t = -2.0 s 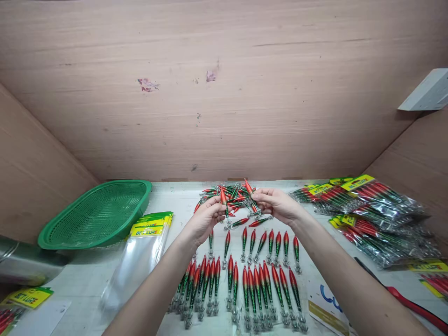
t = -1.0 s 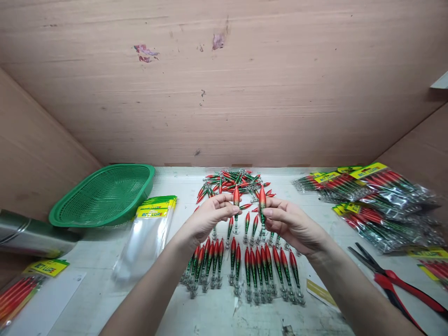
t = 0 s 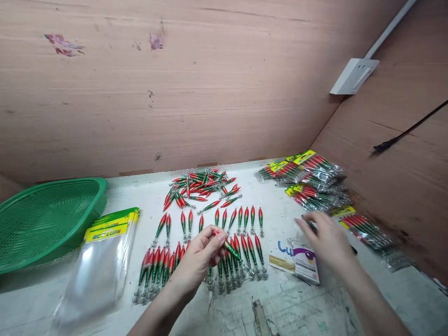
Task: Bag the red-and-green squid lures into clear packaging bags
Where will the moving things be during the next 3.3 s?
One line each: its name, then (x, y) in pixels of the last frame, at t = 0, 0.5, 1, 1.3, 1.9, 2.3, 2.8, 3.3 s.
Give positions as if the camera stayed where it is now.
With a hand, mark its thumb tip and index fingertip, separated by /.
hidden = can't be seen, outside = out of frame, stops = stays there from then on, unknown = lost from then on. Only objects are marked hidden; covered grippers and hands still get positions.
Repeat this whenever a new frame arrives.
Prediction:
red-and-black pliers: (316, 241) (318, 252) (322, 258) (291, 271) (251, 270) (248, 271) (247, 274) (243, 273)
red-and-green squid lure: (230, 248) (225, 254) (223, 238) (225, 246) (227, 249) stops
left hand: (226, 233)/(222, 243) (219, 238)/(220, 249) (227, 249)/(225, 237) (232, 260)/(222, 248) (234, 263)/(226, 241) (233, 263)/(228, 245) (231, 266)/(225, 238) (230, 263)/(225, 237)
right hand: (295, 223)/(302, 228) (333, 244)/(333, 249) (323, 269)/(329, 273) (286, 277)/(289, 277) (248, 280)/(248, 283) (247, 282)/(250, 291) (246, 282)/(242, 282) (244, 280)/(241, 282)

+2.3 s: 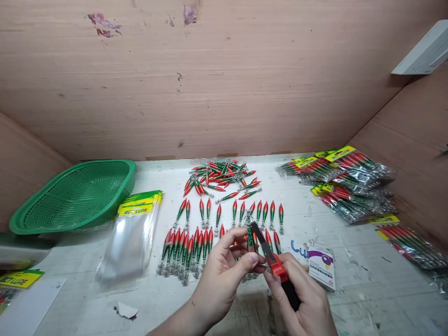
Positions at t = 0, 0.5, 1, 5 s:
red-and-green squid lure: (251, 241) (251, 242) (251, 241) (204, 210)
left hand: (259, 255)/(252, 237) (257, 258)/(249, 229) (256, 254)/(248, 227) (194, 178)/(190, 178)
right hand: (270, 275)/(273, 284) (269, 275)/(265, 275) (267, 273)/(263, 275) unknown

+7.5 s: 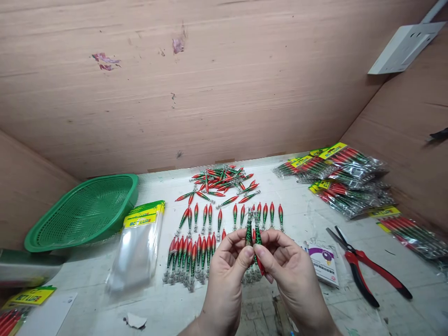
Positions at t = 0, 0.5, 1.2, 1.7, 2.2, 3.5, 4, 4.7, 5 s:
red-and-green squid lure: (249, 236) (251, 233) (238, 224) (163, 203) (171, 222) stops
red-and-green squid lure: (258, 243) (271, 229) (275, 240) (309, 212) (287, 217) hidden hidden hidden hidden
red-and-green squid lure: hidden hidden hidden hidden hidden (214, 208) (227, 221) (230, 226) (232, 228)
red-and-green squid lure: hidden hidden hidden hidden hidden (254, 199) (250, 216) (248, 222) (249, 222)
left hand: (252, 248)/(245, 235) (254, 246)/(248, 232) (240, 233)/(235, 221) (166, 203)/(163, 199) (175, 212)/(175, 202) (212, 204)/(213, 192) (227, 216)/(229, 203) (231, 219)/(231, 208) (235, 223)/(234, 210)
right hand: (256, 247)/(258, 244) (275, 234)/(275, 233) (268, 244)/(266, 237) (300, 208)/(303, 213) (279, 189)/(279, 186) (257, 194)/(248, 188) (252, 212)/(247, 200) (250, 217)/(246, 203) (248, 218)/(245, 206)

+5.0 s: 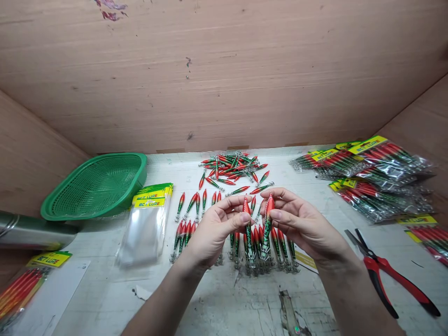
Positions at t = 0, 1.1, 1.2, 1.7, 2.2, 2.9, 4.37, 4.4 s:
red-and-green squid lure: (248, 221) (204, 200) (203, 200) hidden hidden hidden hidden hidden
red-and-green squid lure: (268, 217) (335, 194) (336, 194) (327, 199) (314, 214) hidden hidden hidden
red-and-green squid lure: hidden hidden hidden hidden (244, 188) (234, 187) (248, 202) (245, 200)
red-and-green squid lure: hidden hidden hidden hidden (260, 189) (259, 191) (279, 202) (278, 201)
left hand: (253, 217)/(251, 202) (209, 188)/(206, 184) (210, 187)/(206, 185) (210, 194)/(208, 186) (247, 187)/(243, 183) (233, 184)/(235, 178) (248, 197)/(250, 192) (246, 197)/(247, 192)
right hand: (269, 213)/(264, 198) (336, 185)/(335, 173) (336, 185)/(335, 172) (323, 190)/(326, 183) (311, 205)/(311, 201) (258, 190)/(257, 185) (278, 194)/(273, 191) (278, 194)/(274, 190)

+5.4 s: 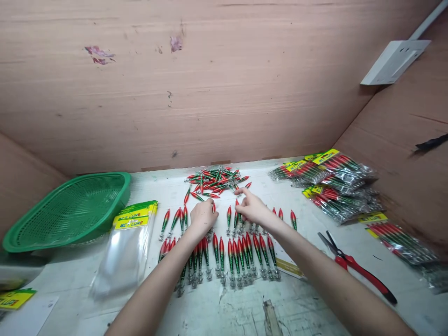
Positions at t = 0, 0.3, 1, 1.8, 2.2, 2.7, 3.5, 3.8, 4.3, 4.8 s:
red-and-green squid lure: (237, 212) (222, 212) (217, 217) (217, 217) hidden hidden hidden hidden hidden hidden
red-and-green squid lure: hidden hidden hidden (207, 194) (210, 204) (222, 213) (217, 207) (223, 208) (223, 216) (223, 216)
red-and-green squid lure: (246, 187) (246, 187) (248, 192) (257, 185) (234, 192) (229, 210) (258, 198) (291, 203) (281, 217) hidden
left hand: (218, 210)/(213, 205) (215, 209)/(210, 205) (190, 190)/(187, 188) (201, 192)/(199, 187) (207, 198)/(210, 191) (221, 208)/(226, 196) (219, 200)/(219, 196) (229, 204)/(225, 202) (221, 198)/(222, 193) (219, 187)/(217, 183)
right hand: (236, 208)/(235, 197) (218, 205)/(222, 201) (246, 193)/(247, 190) (255, 182)/(255, 181) (238, 182)/(237, 188) (240, 201)/(238, 198) (266, 191)/(265, 186) (288, 193)/(290, 194) (272, 199)/(274, 200) (243, 176)/(244, 173)

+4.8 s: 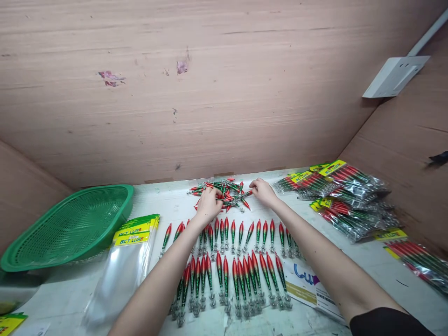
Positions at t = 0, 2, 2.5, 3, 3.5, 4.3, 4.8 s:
red-and-green squid lure: (246, 194) (291, 200) (277, 204) (254, 208) (209, 213) (232, 245) (243, 250)
red-and-green squid lure: hidden hidden (193, 184) (182, 190) (193, 198) (215, 230) (218, 233)
left hand: (223, 199)/(220, 195) (225, 183)/(225, 189) (198, 174)/(198, 175) (182, 177)/(185, 177) (196, 188)/(197, 185) (213, 215)/(215, 206) (218, 220)/(221, 215)
right hand: (247, 188)/(248, 185) (285, 208)/(287, 207) (271, 208)/(270, 205) (251, 210)/(248, 215) (214, 214)/(210, 215) (236, 246)/(226, 246) (232, 253)/(238, 264)

